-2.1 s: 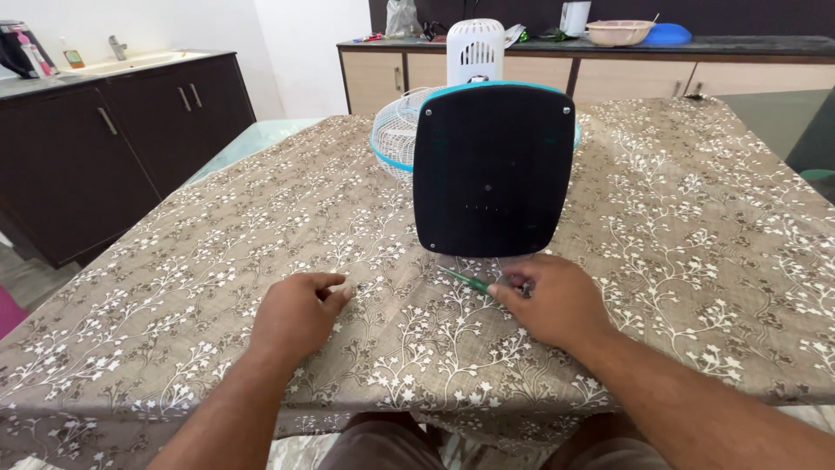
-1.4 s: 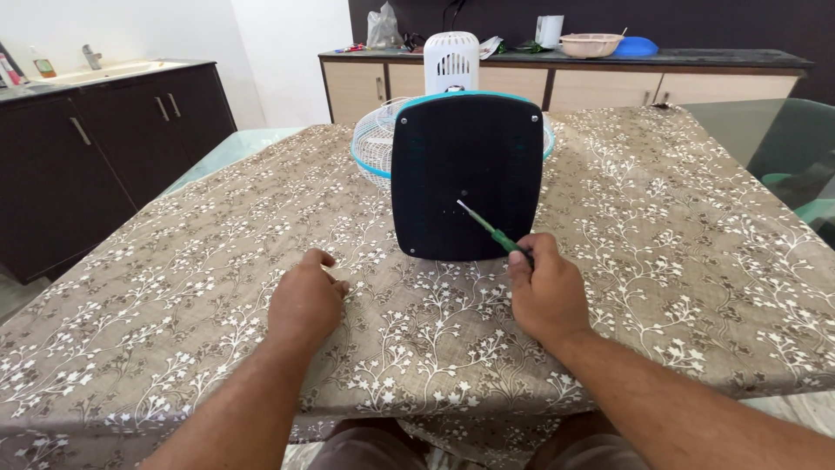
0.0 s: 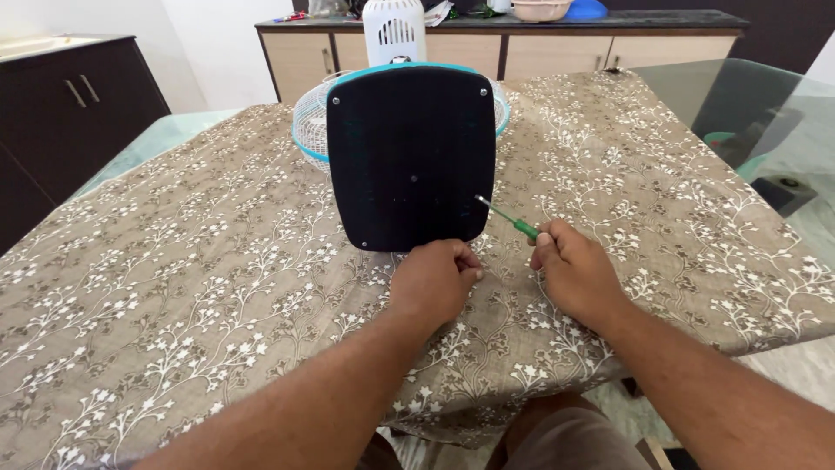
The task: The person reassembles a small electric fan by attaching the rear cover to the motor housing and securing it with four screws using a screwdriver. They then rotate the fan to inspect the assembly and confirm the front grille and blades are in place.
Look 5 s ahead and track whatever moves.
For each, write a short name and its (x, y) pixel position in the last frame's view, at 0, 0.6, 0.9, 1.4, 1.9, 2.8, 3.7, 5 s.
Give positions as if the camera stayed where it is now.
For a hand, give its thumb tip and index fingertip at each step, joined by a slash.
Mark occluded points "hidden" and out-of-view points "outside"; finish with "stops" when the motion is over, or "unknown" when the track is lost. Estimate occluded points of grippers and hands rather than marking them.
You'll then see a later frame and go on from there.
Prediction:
green screwdriver: (521, 226) (560, 210) (535, 159) (511, 120) stops
left hand: (480, 274)/(474, 263) (425, 202)/(415, 180) (462, 123)/(431, 34) (478, 103)/(437, 53) (479, 98)/(435, 60) stops
right hand: (540, 238)/(537, 247) (556, 223)/(558, 217) (525, 178)/(540, 148) (507, 124)/(507, 111) (517, 121)/(515, 107) (508, 97)/(516, 109) (507, 101)/(502, 107) (502, 113)/(499, 110)

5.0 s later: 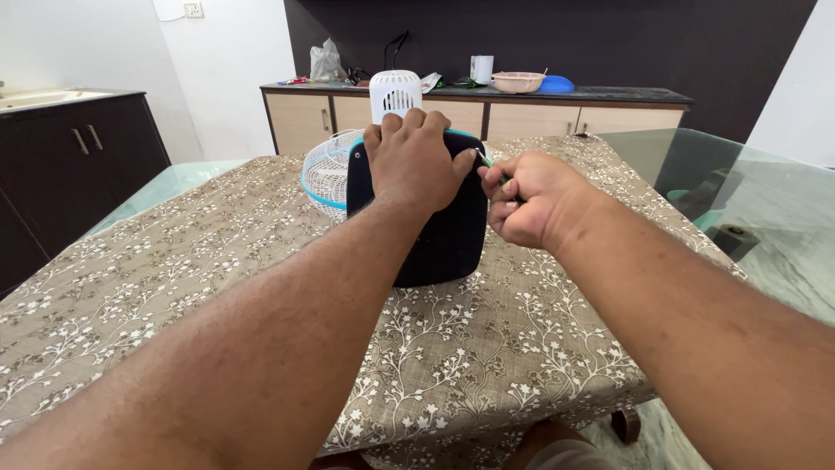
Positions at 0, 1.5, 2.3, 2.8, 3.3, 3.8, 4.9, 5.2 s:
green screwdriver: (502, 176) (489, 165) (502, 185) (499, 175) (489, 165) (513, 215) (486, 305) (487, 305)
left hand: (469, 157)/(439, 126) (471, 160)/(440, 128) (470, 160)/(439, 129) (470, 161)/(438, 128) (469, 161)/(438, 128) (467, 164)/(442, 128) (387, 266)/(353, 246) (387, 271)/(359, 260)
right hand: (490, 172)/(488, 169) (488, 173)/(483, 187) (493, 165)/(487, 175) (495, 155)/(493, 166) (493, 167)/(489, 179) (505, 186)/(494, 207) (473, 326)/(482, 324) (479, 319)/(484, 316)

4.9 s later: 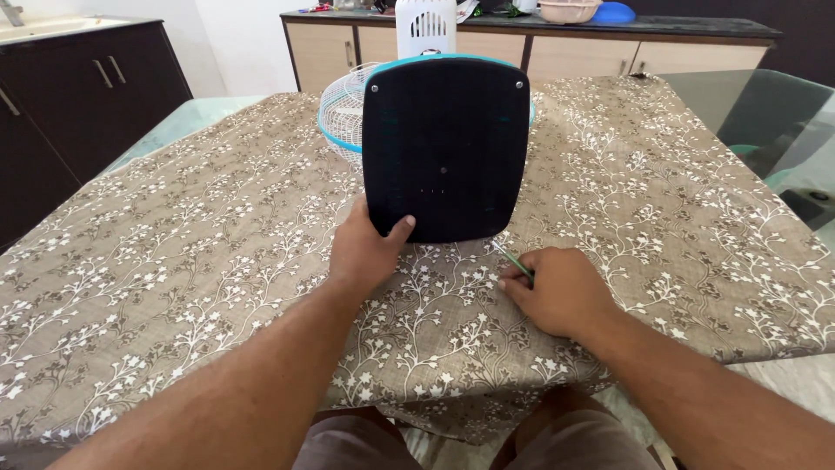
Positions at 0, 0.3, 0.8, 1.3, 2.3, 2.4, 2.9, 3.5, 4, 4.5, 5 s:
green screwdriver: (517, 264) (518, 264) (525, 215) (517, 220) (513, 216) (511, 220) (518, 247) (513, 243) (507, 243) (512, 255) (510, 258)
left hand: (410, 218)/(374, 195) (410, 222)/(380, 209) (409, 222)/(380, 210) (408, 224)/(379, 212) (408, 224)/(379, 215) (409, 224)/(379, 216) (410, 224)/(381, 213) (409, 224)/(380, 210) (417, 209)/(398, 185) (410, 214)/(403, 202) (410, 213)/(402, 202)
right hand: (501, 286)/(510, 283) (509, 278)/(514, 276) (500, 232)/(501, 233) (494, 238)/(512, 236) (493, 233)/(507, 240) (485, 237)/(517, 216) (524, 260)/(526, 249) (518, 255)/(519, 244) (515, 258)/(518, 263) (518, 250)/(508, 250) (518, 249)/(506, 252)

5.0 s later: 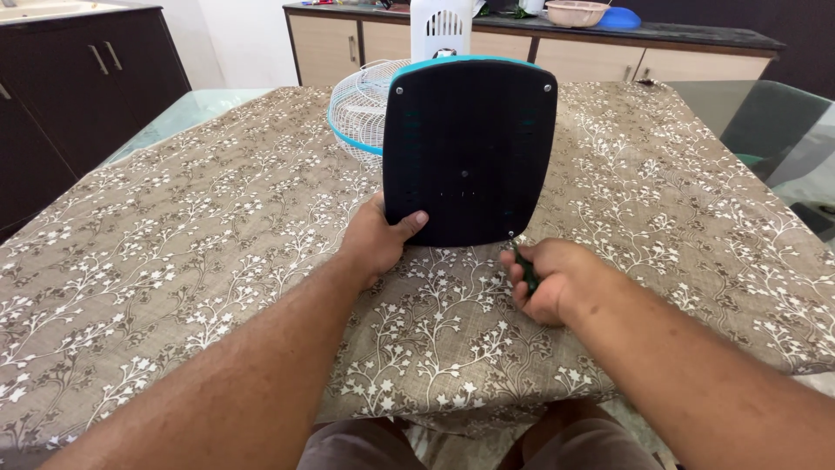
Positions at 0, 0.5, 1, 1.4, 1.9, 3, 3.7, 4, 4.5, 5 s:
turquoise and white table fan: (457, 132) (459, 132) (458, 132) (458, 132) (453, 133) (448, 131) (448, 131) (448, 131) (450, 138) (496, 135)
green screwdriver: (523, 262) (527, 261) (536, 263) (529, 255) (525, 241) (476, 275) (210, 270) (211, 288) (203, 308) (203, 308)
small silver screw: (511, 235) (514, 233) (514, 234) (513, 233) (510, 233) (504, 235) (504, 235) (504, 235) (532, 228) (561, 221)
left hand: (423, 214)/(414, 203) (427, 215)/(416, 203) (427, 216)/(417, 204) (426, 215)/(416, 205) (424, 214)/(418, 206) (389, 225)/(364, 210) (191, 284)/(198, 295) (215, 295)/(174, 286) (400, 217)/(366, 187) (458, 190)/(442, 199)
right hand: (531, 253)/(519, 257) (533, 252)/(520, 251) (523, 246)/(521, 250) (535, 252)/(526, 250) (525, 248)/(533, 264) (465, 285)/(457, 272) (467, 268)/(464, 269) (511, 253)/(506, 261) (500, 240)/(545, 210) (532, 207)/(591, 186)

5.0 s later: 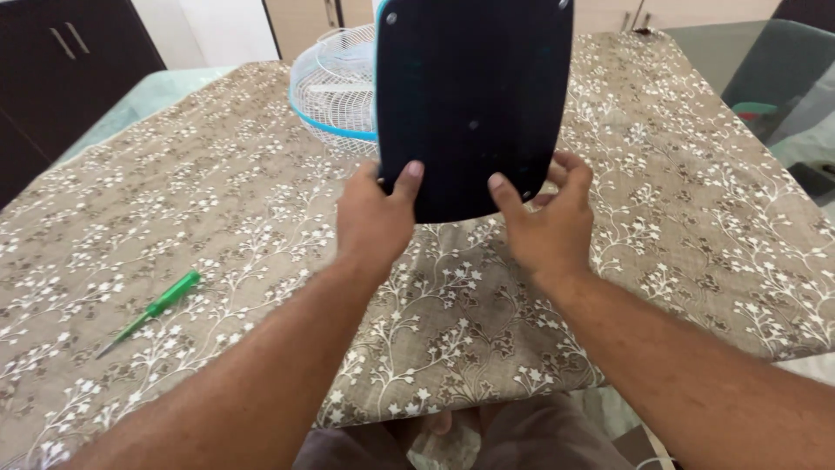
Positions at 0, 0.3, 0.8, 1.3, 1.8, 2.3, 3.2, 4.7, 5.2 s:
turquoise and white table fan: (450, 102) (486, 75) (476, 80) (476, 77) (478, 81) (479, 81) (458, 106) (442, 116) (423, 60)
left hand: (415, 166)/(402, 176) (505, 179)/(498, 173) (407, 158)/(410, 161) (320, 98)/(325, 138) (335, 83)/(329, 131) (337, 101)/(336, 119) (401, 204)/(395, 204) (167, 147)/(218, 179) (78, 37)/(141, 95)
right hand: (496, 181)/(560, 154) (502, 186)/(579, 137) (512, 189)/(604, 140) (524, 190)/(607, 149) (536, 190)/(617, 145) (555, 184)/(603, 153) (593, 157)/(622, 165) (519, 122)/(485, 128) (622, 36)/(534, 61)

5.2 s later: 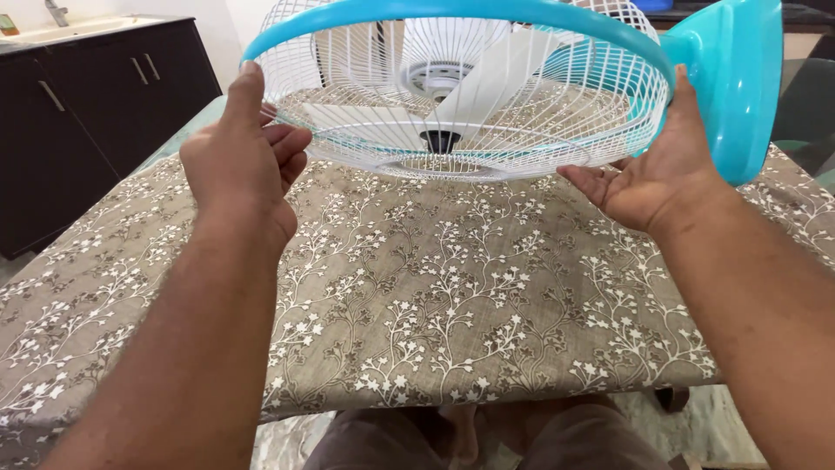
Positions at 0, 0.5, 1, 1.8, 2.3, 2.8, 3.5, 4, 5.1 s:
turquoise and white table fan: (502, 85) (499, 100) (499, 101) (516, 97) (538, 104) (543, 111) (503, 123) (510, 110) (518, 117)
left hand: (242, 66)/(269, 112) (266, 170)/(243, 161) (325, 172)/(255, 149) (353, 148)/(259, 107) (350, 48)/(214, 24) (328, 141)/(306, 122) (298, 117)/(296, 167) (263, 34)/(275, 89) (349, 134)/(359, 162)
right hand: (688, 64)/(598, 87) (648, 79)/(579, 108) (631, 109)/(570, 123) (665, 115)/(591, 122) (717, 110)/(644, 148) (733, 113)/(648, 125) (605, 44)/(565, 51) (623, 13)/(586, 17) (604, 70)/(609, 94)

